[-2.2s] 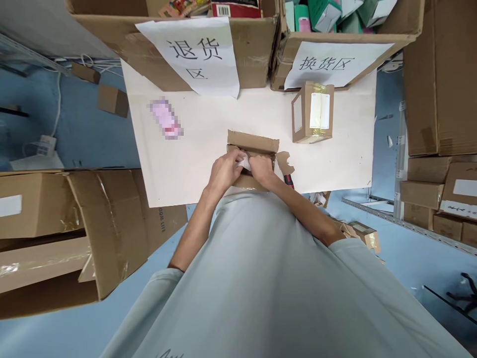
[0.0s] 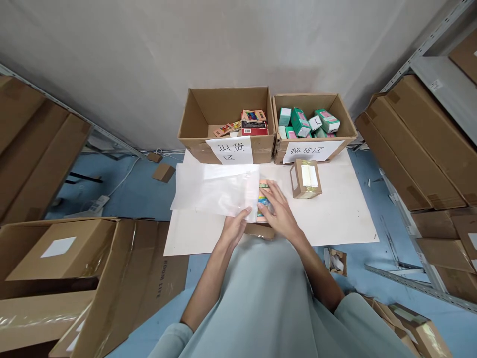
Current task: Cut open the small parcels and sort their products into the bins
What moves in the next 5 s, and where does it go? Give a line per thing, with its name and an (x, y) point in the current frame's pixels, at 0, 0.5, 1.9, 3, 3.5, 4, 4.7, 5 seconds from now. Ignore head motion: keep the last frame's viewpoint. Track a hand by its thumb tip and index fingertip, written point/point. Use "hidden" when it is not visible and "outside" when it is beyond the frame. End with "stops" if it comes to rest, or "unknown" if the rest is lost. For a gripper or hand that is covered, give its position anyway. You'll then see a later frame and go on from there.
white foam wrapping sleeve: (216, 190) (224, 185) (250, 206) (225, 206) stops
orange booklet with landscape picture: (264, 200) (270, 203) (275, 199) (267, 194) (273, 197) (263, 210) (263, 201) (262, 207)
left hand: (254, 205)/(250, 191) (252, 205)/(249, 199) (248, 216)/(235, 194) (270, 220)/(272, 210) (260, 208)/(258, 200) (244, 205)/(246, 209) (244, 204)/(251, 199) (246, 202)/(246, 211)
right hand: (260, 203)/(258, 188) (277, 199)/(276, 198) (282, 197)/(283, 198) (270, 201)/(267, 198) (284, 199)/(277, 194) (276, 208)/(270, 210) (279, 201)/(275, 198) (275, 202)/(273, 210)

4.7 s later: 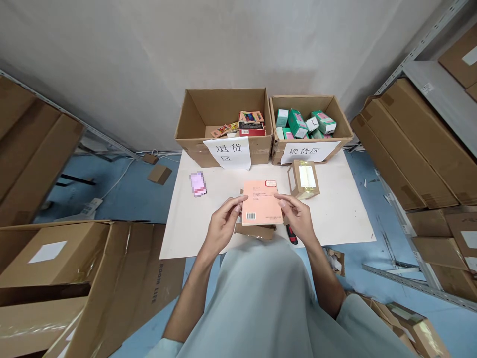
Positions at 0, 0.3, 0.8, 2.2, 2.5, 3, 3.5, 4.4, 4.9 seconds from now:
open brown cardboard box: (256, 229) (256, 229) (256, 229) (256, 229) (256, 229) (253, 202) (260, 203) (242, 229) (306, 321)
white foam wrapping sleeve: (224, 206) (224, 206) (224, 206) (247, 207) (247, 206) (256, 206) (255, 210) (256, 217) (298, 274)
orange booklet with landscape picture: (262, 202) (261, 208) (258, 226) (216, 130) stops
left hand: (243, 205)/(249, 200) (245, 202)/(245, 212) (249, 222)/(250, 220) (242, 209)/(239, 204) (239, 207)/(238, 208) (259, 208)/(255, 205) (241, 212)/(238, 203) (246, 217)/(246, 207) (277, 257)/(280, 236)
right hand: (278, 201)/(274, 198) (274, 202)/(272, 211) (263, 218)/(266, 225) (255, 210)/(255, 203) (259, 209)/(260, 200) (261, 220)/(255, 212) (264, 216)/(260, 213) (269, 222)/(270, 221) (303, 289)/(306, 277)

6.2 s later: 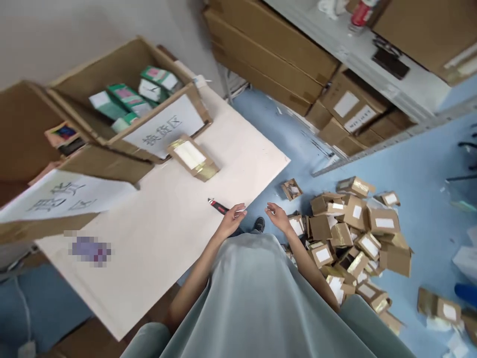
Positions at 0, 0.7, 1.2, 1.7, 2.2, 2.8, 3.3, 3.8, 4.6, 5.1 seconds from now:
small taped parcel with white labels: (193, 158) (193, 158) (179, 217) (190, 221) (178, 228) (174, 227) (174, 233) (178, 229) (173, 235) (152, 254)
left hand: (247, 211)/(246, 206) (169, 224)/(174, 217) (175, 237)/(160, 224) (188, 244)/(182, 236) (158, 242)/(163, 239) (168, 254)/(170, 248) (155, 254)/(155, 250) (155, 253)/(151, 245) (162, 253)/(156, 246) (138, 275)/(140, 273)
right hand: (264, 209)/(264, 205) (191, 173)/(203, 156) (200, 217)/(181, 199) (209, 218)/(205, 200) (187, 209)/(196, 210) (203, 221)/(203, 218) (191, 218)/(195, 216) (200, 212)/(208, 210) (195, 218)/(199, 216) (145, 279)/(142, 276)

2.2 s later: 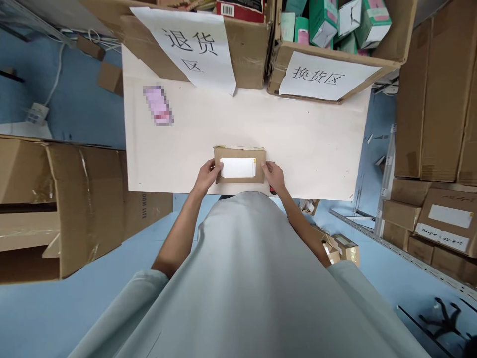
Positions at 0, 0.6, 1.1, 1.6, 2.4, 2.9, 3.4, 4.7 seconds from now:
small taped parcel with white labels: (240, 165) (236, 160) (233, 165) (240, 168) (234, 167) (210, 167) (231, 169) (237, 171)
red and black utility knife: (272, 189) (272, 189) (272, 189) (272, 189) (272, 189) (272, 189) (272, 189) (272, 176)
left hand: (222, 162)/(221, 160) (221, 179)/(218, 170) (210, 167)/(209, 162) (218, 172)/(217, 161) (219, 175)/(217, 164) (185, 168)/(185, 167) (208, 173)/(203, 172) (214, 176)/(213, 168)
right hand: (261, 161)/(260, 163) (259, 179)/(257, 174) (254, 168)/(255, 167) (265, 172)/(266, 173) (258, 171)/(258, 171) (202, 187)/(198, 179) (255, 174)/(255, 173) (272, 179)/(276, 175)

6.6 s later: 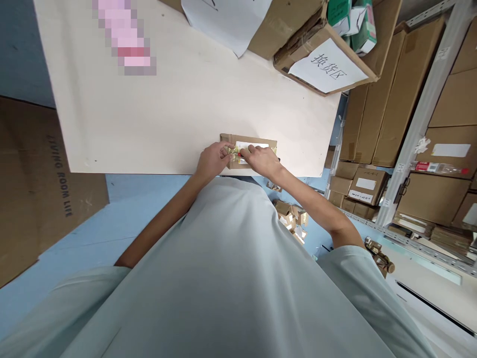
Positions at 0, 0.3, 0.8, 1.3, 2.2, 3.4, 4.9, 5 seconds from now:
red and black utility knife: (252, 156) (261, 157) (295, 155) (333, 153) (322, 152) (325, 144) (277, 158) (276, 157)
left hand: (230, 157)/(233, 150) (231, 156)/(233, 149) (230, 155)/(230, 149) (232, 153)/(230, 148) (234, 153)/(230, 148) (227, 146)/(221, 139) (239, 144)/(238, 138) (239, 143)/(237, 138)
right hand: (248, 156)/(243, 154) (249, 153)/(242, 153) (261, 156)/(256, 157) (287, 157)/(280, 161) (272, 156)/(265, 157) (260, 155)/(255, 154) (246, 164)/(243, 156) (245, 162)/(242, 155)

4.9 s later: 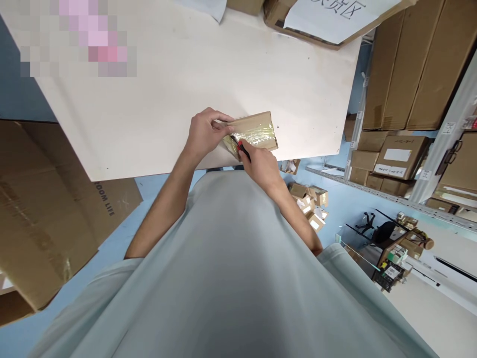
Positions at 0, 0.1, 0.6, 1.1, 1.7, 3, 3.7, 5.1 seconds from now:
small taped parcel with white labels: (250, 135) (251, 135) (252, 136) (251, 137) (257, 134) (251, 133) (230, 139) (257, 131)
red and black utility knife: (242, 148) (241, 148) (240, 155) (241, 156) (278, 146) (281, 148) (269, 143) (250, 137)
left hand: (233, 130)/(231, 123) (233, 129)/(230, 123) (235, 128)/(231, 125) (229, 130)/(228, 124) (252, 128)/(252, 121) (273, 130)/(274, 136) (218, 147)/(221, 142) (239, 139)/(236, 130)
right hand: (242, 152)/(240, 143) (240, 150)/(238, 142) (244, 159)/(239, 155) (250, 161)/(239, 154) (281, 148)/(272, 136) (283, 152)/(281, 145) (266, 134)/(264, 138) (251, 138)/(251, 136)

